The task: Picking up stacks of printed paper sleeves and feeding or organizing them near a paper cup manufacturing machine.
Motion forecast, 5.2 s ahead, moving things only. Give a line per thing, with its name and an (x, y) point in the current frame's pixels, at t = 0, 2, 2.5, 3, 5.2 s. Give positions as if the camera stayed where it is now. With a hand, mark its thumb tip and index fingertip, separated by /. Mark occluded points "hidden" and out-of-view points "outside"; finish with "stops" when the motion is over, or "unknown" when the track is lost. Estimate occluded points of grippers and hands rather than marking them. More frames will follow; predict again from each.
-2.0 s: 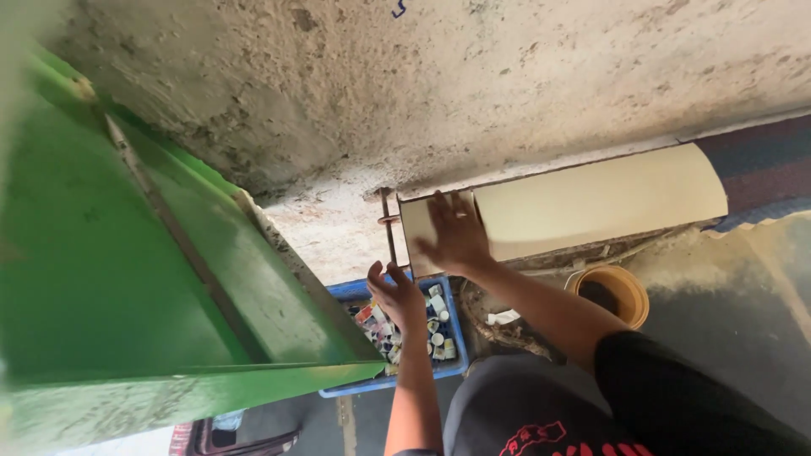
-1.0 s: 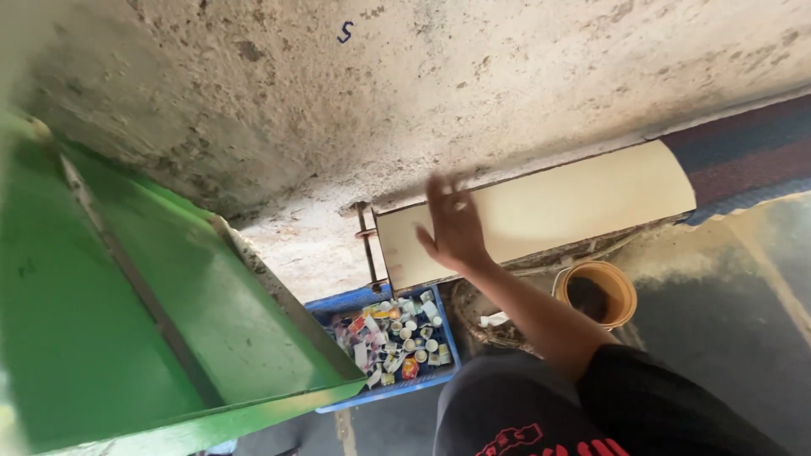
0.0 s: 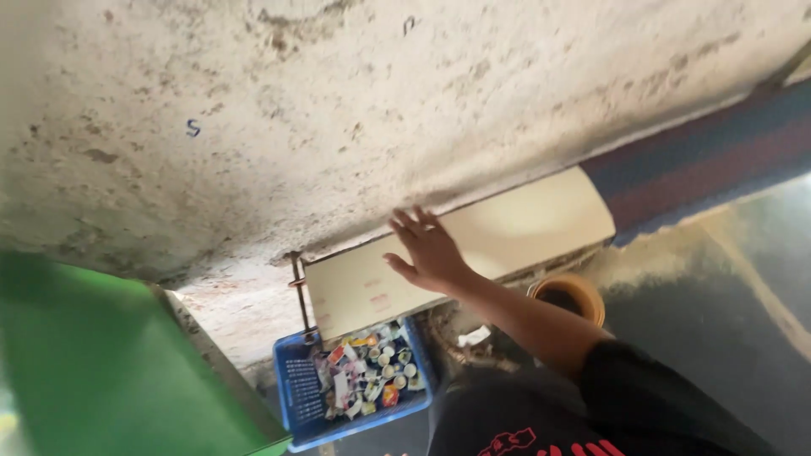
left hand: (420, 420)/(411, 434) outside outside outside outside

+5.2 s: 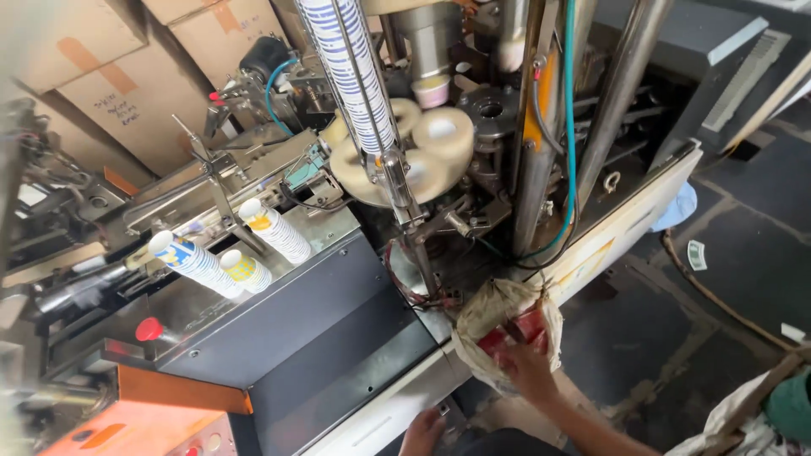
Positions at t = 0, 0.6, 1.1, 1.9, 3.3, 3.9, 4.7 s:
clear plastic sleeve with red print: hidden (420, 400) (392, 426) (543, 370) hidden outside outside
left hand: (446, 415)/(437, 409) (326, 428)/(330, 435) unknown
right hand: (499, 362)/(500, 354) (506, 348)/(497, 331) (458, 390)/(457, 368) (644, 269)/(642, 272) (535, 332)/(537, 323) (536, 310)/(530, 299) (527, 317)/(518, 306)

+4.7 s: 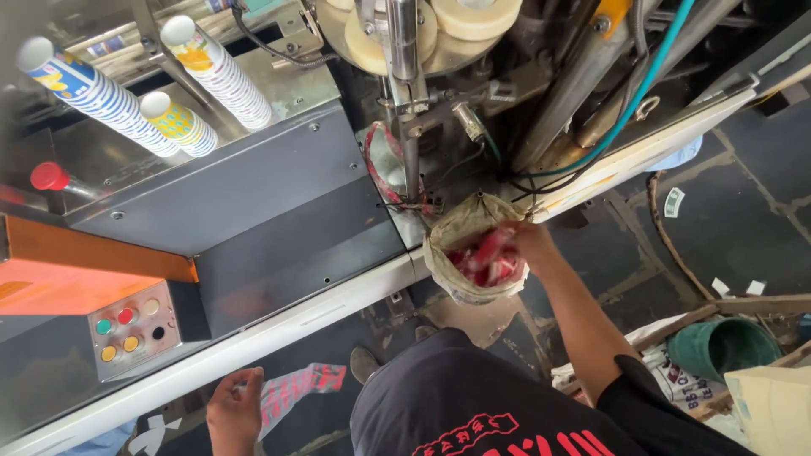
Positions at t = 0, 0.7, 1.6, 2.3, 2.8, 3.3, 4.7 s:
clear plastic sleeve with red print: (294, 389) (291, 384) (357, 332) (386, 331) (349, 354) (354, 332) (313, 371)
left hand: (258, 371)/(250, 377) (269, 363)/(263, 368) (375, 296)/(365, 287) (377, 318)/(362, 304) (333, 301)/(337, 306) (386, 346)/(359, 291) (323, 363)/(301, 348)
right hand: (507, 238)/(501, 225) (474, 270)/(470, 258) (384, 331)/(373, 293) (377, 327)/(378, 312) (363, 348)/(363, 344) (383, 335)/(383, 326) unknown

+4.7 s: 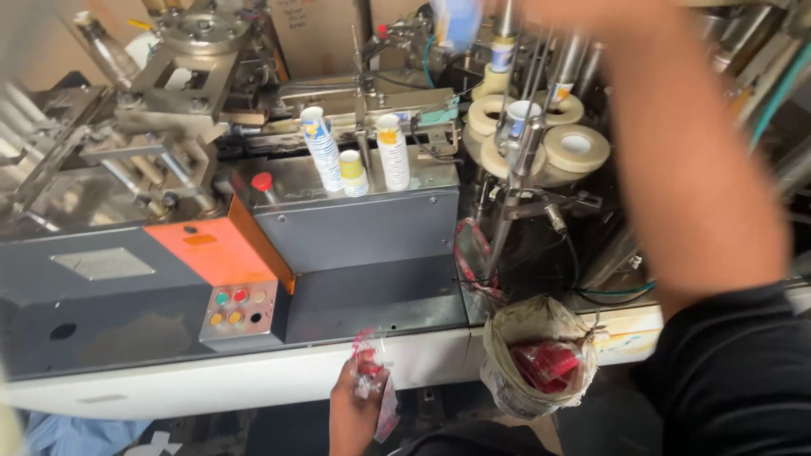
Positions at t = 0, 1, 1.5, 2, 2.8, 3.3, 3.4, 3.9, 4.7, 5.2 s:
clear plastic sleeve with red print: (375, 380) (346, 396) (367, 436) (376, 421) (403, 419) (362, 366) (359, 362) (372, 375) (391, 400) (396, 400)
long stack of paper cups: hidden (385, 279) (377, 325) (376, 331) (374, 372) (385, 350) (378, 363) (385, 379) (386, 391) (390, 389)
short stack of blue and white paper cups: (521, 123) (521, 123) (521, 123) (521, 123) (521, 123) (521, 123) (521, 123) (521, 123) (521, 123) (524, 83)
left hand: (386, 376)/(372, 356) (387, 388)/(362, 364) (388, 378)/(366, 370) (380, 365)/(366, 356) (370, 349)/(349, 334) (344, 353)/(347, 350) (349, 352)/(360, 356) (350, 355)/(363, 346) (341, 353)/(359, 347) (351, 349)/(368, 345)

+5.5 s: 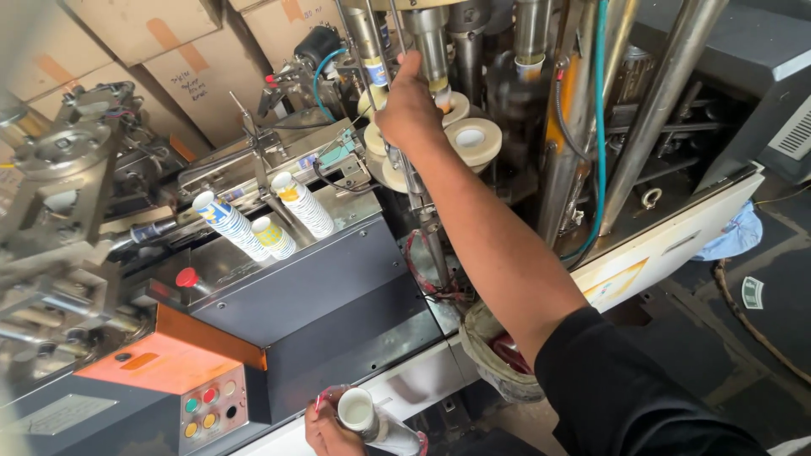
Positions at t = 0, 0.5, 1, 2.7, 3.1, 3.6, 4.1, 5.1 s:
clear plastic sleeve with red print: (390, 434) (387, 435) (388, 437) (394, 445) (397, 441) outside outside outside
long stack of paper cups: (379, 426) (380, 427) (380, 430) (386, 435) (387, 433) (380, 453) outside outside
left hand: (320, 404)/(340, 397) (321, 406)/(340, 396) (321, 408)/(339, 397) (329, 413)/(346, 401) (328, 411)/(348, 403) (314, 441)/(337, 433) (322, 451)/(343, 437) outside
right hand: (380, 116)/(405, 59) (379, 118)/(410, 57) (377, 116)/(408, 58) (379, 116)/(411, 59) (389, 113)/(422, 48) (289, 228)/(276, 177) outside/(375, 451) (326, 444)/outside

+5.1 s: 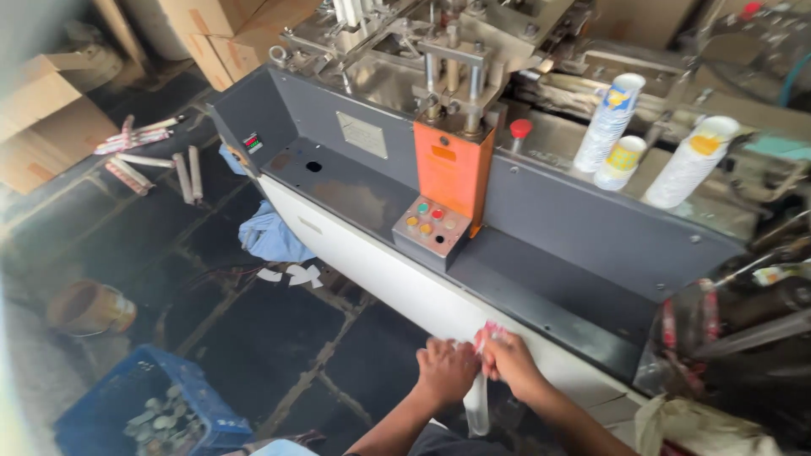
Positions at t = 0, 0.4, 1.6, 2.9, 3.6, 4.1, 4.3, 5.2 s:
clear plastic sleeve with red print: (478, 386) (377, 338) (171, 272) (113, 178) (82, 86) hidden hidden hidden
long stack of paper cups: (476, 395) (374, 334) (172, 273) (113, 176) (82, 86) hidden hidden hidden
left hand: (480, 368)/(476, 349) (374, 324)/(384, 332) (136, 263)/(134, 257) (93, 163)/(99, 166) (105, 146)/(113, 146) (133, 83)/(144, 82) (155, 90)/(170, 91) (220, 88)/(229, 94)
right hand: (484, 334)/(476, 346) (374, 335)/(375, 344) (141, 258)/(141, 247) (106, 181)/(115, 193) (166, 169)/(167, 171) (223, 170)/(231, 173) (221, 174)/(224, 182) (343, 164)/(339, 175)

